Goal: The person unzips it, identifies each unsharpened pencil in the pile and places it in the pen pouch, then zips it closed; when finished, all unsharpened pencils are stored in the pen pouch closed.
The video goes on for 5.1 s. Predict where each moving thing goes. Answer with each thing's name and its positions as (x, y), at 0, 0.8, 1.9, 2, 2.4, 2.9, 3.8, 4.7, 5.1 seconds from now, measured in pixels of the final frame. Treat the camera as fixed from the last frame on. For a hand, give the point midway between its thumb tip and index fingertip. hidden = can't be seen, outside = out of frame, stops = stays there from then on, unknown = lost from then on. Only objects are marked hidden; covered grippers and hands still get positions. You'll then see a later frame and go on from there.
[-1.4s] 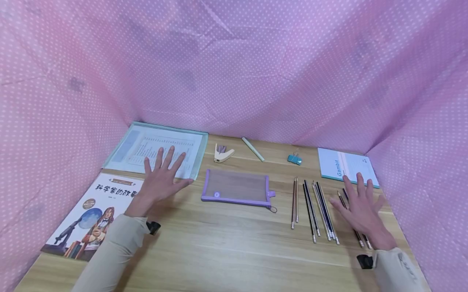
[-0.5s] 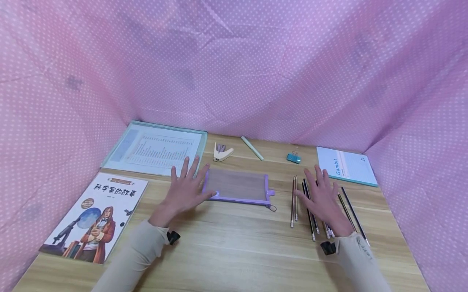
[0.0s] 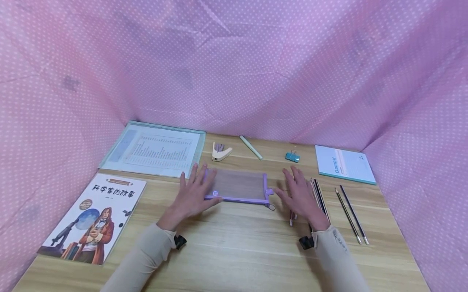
right hand: (279, 180) (266, 188) (262, 187) (263, 186) stops

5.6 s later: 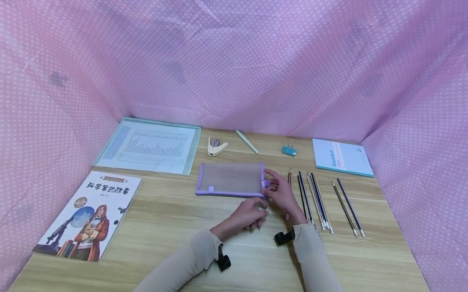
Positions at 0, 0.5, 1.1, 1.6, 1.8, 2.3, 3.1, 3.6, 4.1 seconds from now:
left hand: (268, 213) (261, 206) (259, 204) (257, 203) (256, 204) (251, 203) (244, 202) (238, 200) (231, 199)

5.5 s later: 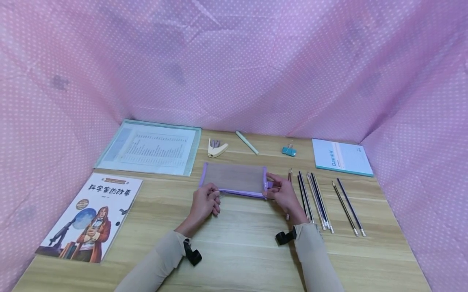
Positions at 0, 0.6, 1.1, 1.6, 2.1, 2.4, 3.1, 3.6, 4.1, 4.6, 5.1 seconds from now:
left hand: (217, 196) (211, 194) (209, 194) (198, 194) (192, 194) (188, 192) (188, 193) (189, 190) (201, 189) (209, 194) (209, 193)

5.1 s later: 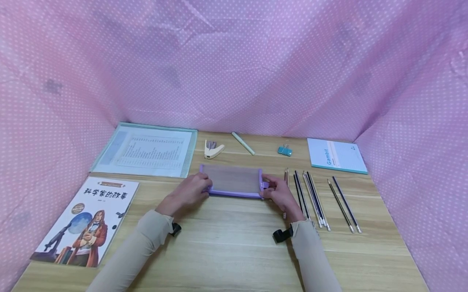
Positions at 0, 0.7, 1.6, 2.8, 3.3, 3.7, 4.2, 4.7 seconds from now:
purple mesh pen pouch: (230, 181) (228, 183) (224, 188) (221, 185) stops
left hand: (206, 194) (204, 196) (204, 203) (210, 203) stops
right hand: (262, 185) (260, 186) (270, 182) (341, 190) (353, 197) (349, 199) stops

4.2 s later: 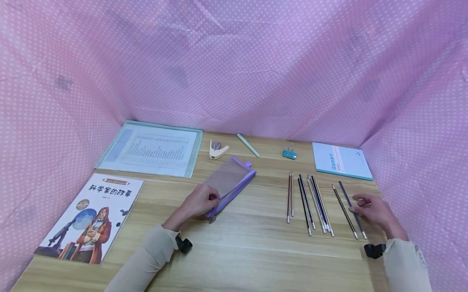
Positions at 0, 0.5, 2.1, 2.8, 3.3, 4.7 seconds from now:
dark blue pencil: (353, 210) (356, 211) (352, 206) (338, 206) (334, 204) (292, 200)
right hand: (355, 205) (356, 206) (356, 202) (341, 201) (335, 198) (293, 193)

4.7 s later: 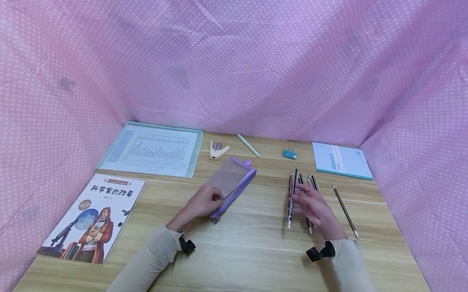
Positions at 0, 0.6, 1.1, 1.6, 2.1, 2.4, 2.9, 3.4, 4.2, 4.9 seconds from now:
dark blue pencil: (292, 199) (271, 200) (258, 198) (252, 195) (246, 193) (244, 192) (239, 191) (222, 175) stops
left hand: (220, 205) (223, 204) (226, 204) stops
right hand: (293, 193) (271, 194) (259, 193) (253, 190) (247, 189) (245, 188) (244, 187) (246, 187) (281, 184) (319, 183)

